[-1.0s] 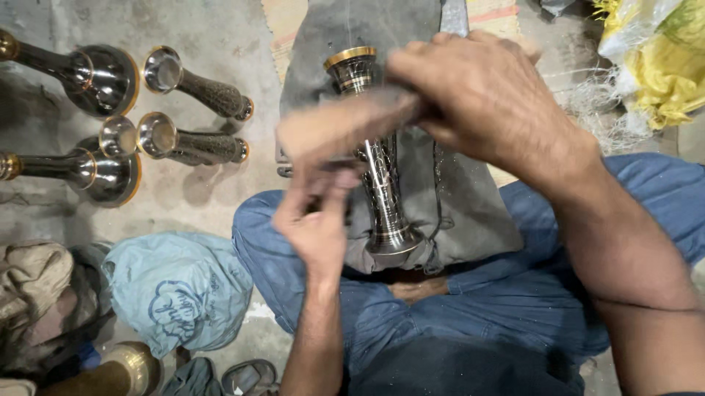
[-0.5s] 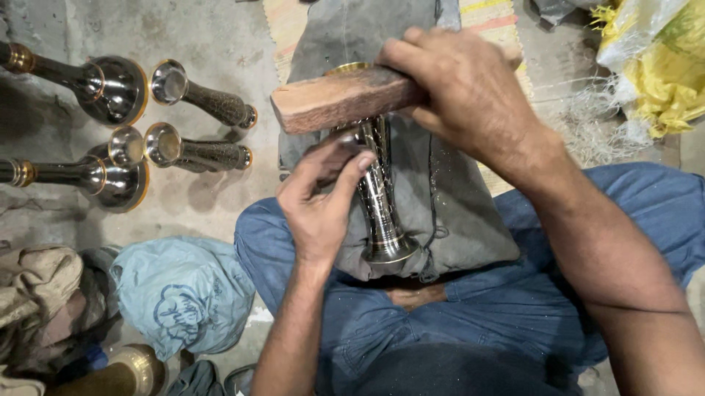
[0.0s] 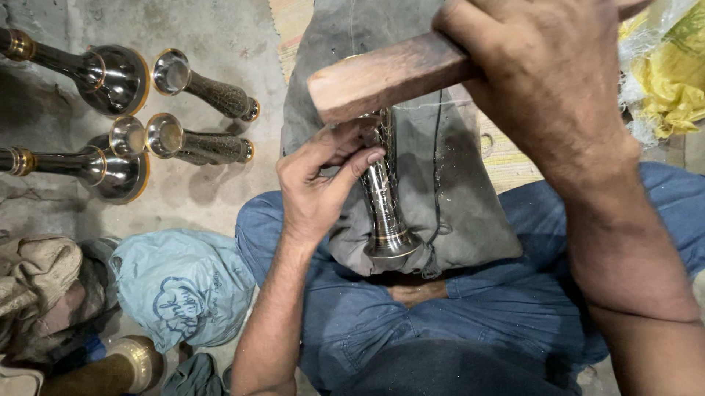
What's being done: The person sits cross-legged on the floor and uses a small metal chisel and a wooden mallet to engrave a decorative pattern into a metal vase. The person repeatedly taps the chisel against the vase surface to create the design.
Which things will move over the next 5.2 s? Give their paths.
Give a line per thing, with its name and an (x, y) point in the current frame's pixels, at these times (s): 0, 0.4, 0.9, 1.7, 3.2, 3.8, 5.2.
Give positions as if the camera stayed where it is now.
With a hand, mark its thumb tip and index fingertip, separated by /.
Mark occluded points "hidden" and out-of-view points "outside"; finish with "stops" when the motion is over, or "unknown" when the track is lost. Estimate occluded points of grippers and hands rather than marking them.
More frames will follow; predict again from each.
wooden mallet stick: (424, 64) (406, 82) (399, 87) (397, 106) (424, 43) (406, 75) (412, 62)
right hand: (463, 48)/(467, 33) (435, 70)/(436, 46) (422, 89)/(423, 50) (423, 95)/(427, 55) (426, 81)/(435, 54) (420, 85)/(426, 47) (420, 89)/(437, 56)

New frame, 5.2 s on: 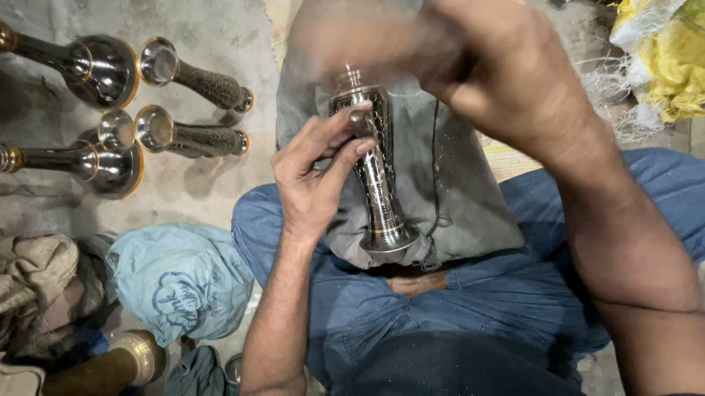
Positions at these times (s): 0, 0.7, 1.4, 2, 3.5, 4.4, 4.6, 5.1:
wooden mallet stick: (408, 46) (386, 50) (384, 38) (402, 60) (418, 21) (400, 52) (395, 79) (403, 45)
small metal chisel: (359, 121) (339, 129) (348, 118) (356, 120) (361, 114) (358, 119) (356, 126) (355, 125)
left hand: (367, 146)/(354, 116) (346, 144)/(337, 114) (366, 138)/(348, 106) (368, 138)/(347, 102) (370, 141)/(356, 109) (365, 146)/(356, 117) (362, 147)/(356, 116) (358, 147)/(353, 119)
right hand: (416, 75)/(435, 39) (374, 109)/(389, 15) (415, 65)/(420, 10) (440, 48)/(447, 32) (420, 59)/(434, 29) (411, 74)/(421, 29) (420, 93)/(424, 47) (437, 80)/(432, 37)

